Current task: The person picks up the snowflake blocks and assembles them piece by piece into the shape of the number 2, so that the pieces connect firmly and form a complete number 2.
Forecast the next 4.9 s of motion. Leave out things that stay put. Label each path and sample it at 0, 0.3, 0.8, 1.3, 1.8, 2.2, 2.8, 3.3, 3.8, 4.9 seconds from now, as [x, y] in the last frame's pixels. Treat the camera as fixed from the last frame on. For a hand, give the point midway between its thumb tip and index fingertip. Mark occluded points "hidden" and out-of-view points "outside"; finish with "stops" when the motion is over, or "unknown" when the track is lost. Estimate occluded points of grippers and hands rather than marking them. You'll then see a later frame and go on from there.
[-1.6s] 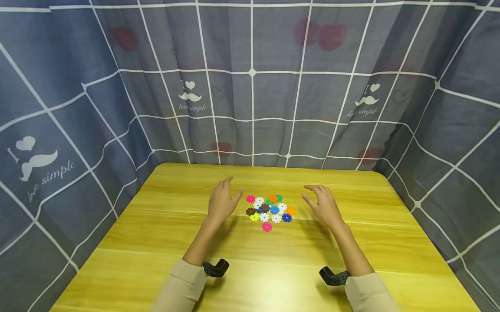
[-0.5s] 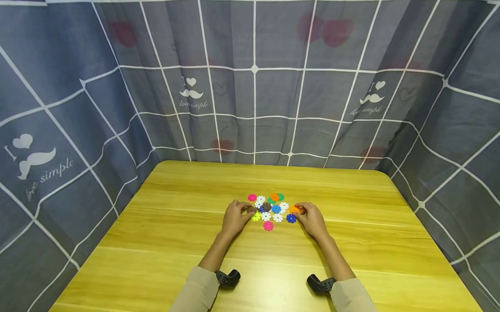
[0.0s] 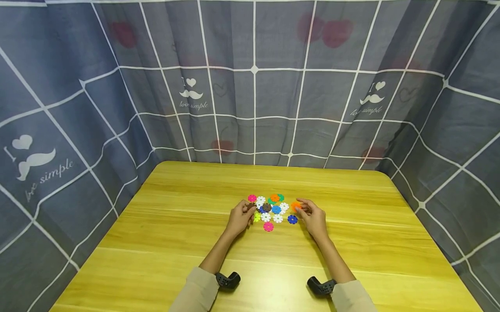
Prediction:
brown snowflake block: [252, 206] [260, 210] [266, 215] [265, 216] [265, 218] hidden hidden hidden hidden hidden
orange snowflake block: [297, 205] [289, 205] [274, 214] [273, 217] [273, 218] [273, 218] [269, 215] [269, 213] [270, 214] [270, 220]
pink snowflake block: [269, 226] [269, 226] [269, 226] [269, 226] [269, 226] [269, 226] [269, 226] [281, 214] [278, 217] [276, 219]
left hand: [252, 210] [261, 215] [264, 219] [264, 219] [264, 221] [264, 221] [261, 218] [262, 217] [262, 218] [264, 223]
right hand: [296, 206] [289, 209] [274, 219] [273, 221] [272, 223] [271, 224] [266, 229] [280, 215] [279, 216] [276, 217]

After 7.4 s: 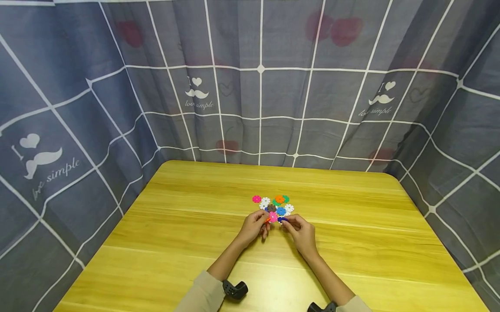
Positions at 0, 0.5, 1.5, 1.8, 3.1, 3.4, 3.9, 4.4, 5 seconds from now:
dark blue snowflake block: [282, 219] [281, 221] [279, 222] [279, 221] [279, 221] [279, 222] [279, 223] [274, 215] [272, 216]

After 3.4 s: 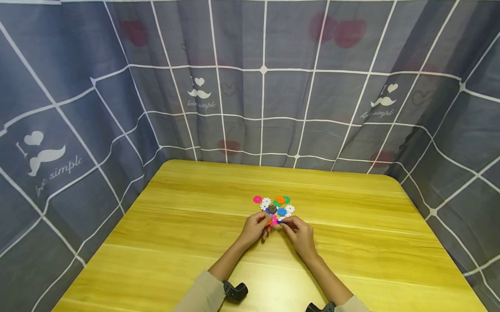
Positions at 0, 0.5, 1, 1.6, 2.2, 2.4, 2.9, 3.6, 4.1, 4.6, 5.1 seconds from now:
orange snowflake block: [270, 224] [269, 226] [263, 218] [261, 220] hidden hidden hidden [253, 231] [254, 232] stops
pink snowflake block: [273, 221] [273, 222] [268, 215] [266, 217] [267, 218] [268, 219] [267, 223] [258, 226] [258, 227] stops
dark blue snowflake block: [280, 223] [280, 224] [275, 215] [273, 216] [274, 218] [275, 220] [275, 223] [264, 220] [264, 221] stops
white snowflake block: hidden hidden [282, 220] [287, 224] [282, 220] [283, 222] [281, 222] [269, 214] [269, 217] [270, 218] [272, 220]
left hand: [270, 223] [270, 224] [266, 216] [264, 215] [266, 216] [267, 217] [270, 221] [264, 217] [265, 218] [266, 219] [267, 222]

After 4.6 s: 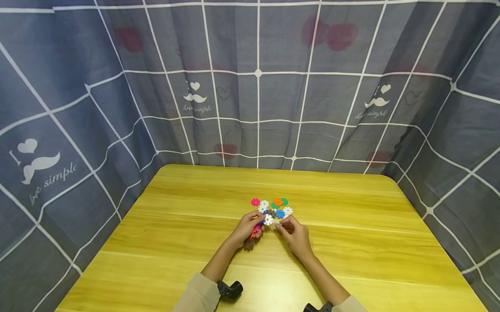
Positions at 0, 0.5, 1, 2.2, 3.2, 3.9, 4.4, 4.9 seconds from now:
brown snowflake block: [249, 244] [250, 247] [247, 246] [257, 250] [250, 248] [250, 248] [252, 247] [261, 250]
dark blue snowflake block: [263, 224] [264, 226] [263, 227] [258, 224] [257, 227] [258, 227] [253, 224] [252, 228]
white snowflake block: [268, 220] [269, 223] [269, 223] [263, 219] [263, 222] [264, 222] [258, 217] [254, 221]
white snowflake block: [277, 224] [276, 225] [276, 226] [270, 217] [271, 220] [271, 220] [264, 214] [259, 215]
light blue snowflake block: [280, 214] [280, 214] [280, 214] [279, 219] [278, 221] [277, 222] [270, 212] [264, 210]
brown snowflake block: [272, 213] [272, 213] [272, 213] hidden hidden hidden [270, 222] [275, 227]

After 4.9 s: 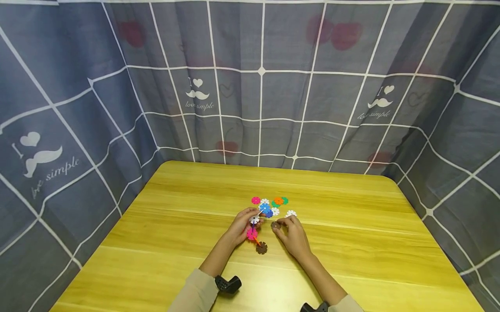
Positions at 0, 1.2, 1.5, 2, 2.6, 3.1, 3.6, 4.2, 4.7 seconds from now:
brown snowflake block: [262, 248] [255, 259] [257, 260] [265, 260] [262, 260] [261, 258] [260, 260] [262, 260] [272, 270]
orange snowflake block: [257, 241] [251, 251] [253, 251] [259, 253] [256, 253] [256, 251] [255, 252] [257, 253] [265, 266]
pink snowflake block: [252, 234] [248, 243] [249, 242] [254, 246] [252, 245] [250, 244] [250, 245] [252, 245] [258, 262]
dark blue snowflake block: [253, 226] [252, 234] [252, 234] [255, 238] [253, 237] [253, 235] [252, 236] [254, 236] [254, 254]
white snowflake block: [255, 219] [257, 227] [256, 228] [256, 229] [255, 229] [255, 228] [255, 229] [254, 229] [250, 244]
white snowflake block: [259, 213] [262, 222] [262, 223] [261, 222] hidden hidden hidden hidden [253, 237]
light blue snowflake block: [265, 209] [269, 221] [269, 220] [266, 219] [265, 219] [265, 218] [266, 221] [265, 218] [256, 229]
white snowflake block: [291, 214] [291, 214] [291, 214] [291, 214] [284, 217] [281, 219] [280, 220] [278, 217] [268, 220]
left hand: [257, 213] [266, 222] [264, 222] [263, 220] [263, 220] [263, 218] [263, 220] [263, 218] [266, 223]
right hand: [274, 228] [276, 225] [275, 225] [292, 215] [285, 216] [283, 219] stops

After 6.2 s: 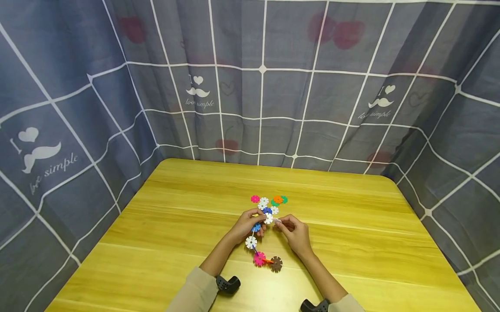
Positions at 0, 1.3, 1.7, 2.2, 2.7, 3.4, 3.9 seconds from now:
white snowflake block: [251, 242] [246, 240] [246, 241] [246, 242] [246, 242] [246, 249] [248, 255]
white snowflake block: [253, 234] [247, 232] [247, 234] hidden hidden [243, 240] [245, 246]
light blue snowflake block: [256, 227] [249, 225] [250, 227] [251, 228] [252, 228] [243, 233] [243, 237]
white snowflake block: [268, 218] [259, 214] [260, 216] [262, 218] [263, 219] [251, 219] [252, 224]
white snowflake block: [277, 221] [266, 213] [268, 215] [270, 216] [270, 219] [258, 216] [258, 219]
dark blue snowflake block: [267, 211] [266, 218] [277, 223] [279, 218] [277, 222] [266, 214] [265, 217]
left hand: [265, 220] [257, 215] [259, 217] [262, 218] [262, 220] [254, 217] [260, 218]
right hand: [276, 225] [269, 224] [273, 225] [278, 219] [276, 221] [267, 221] [266, 227]

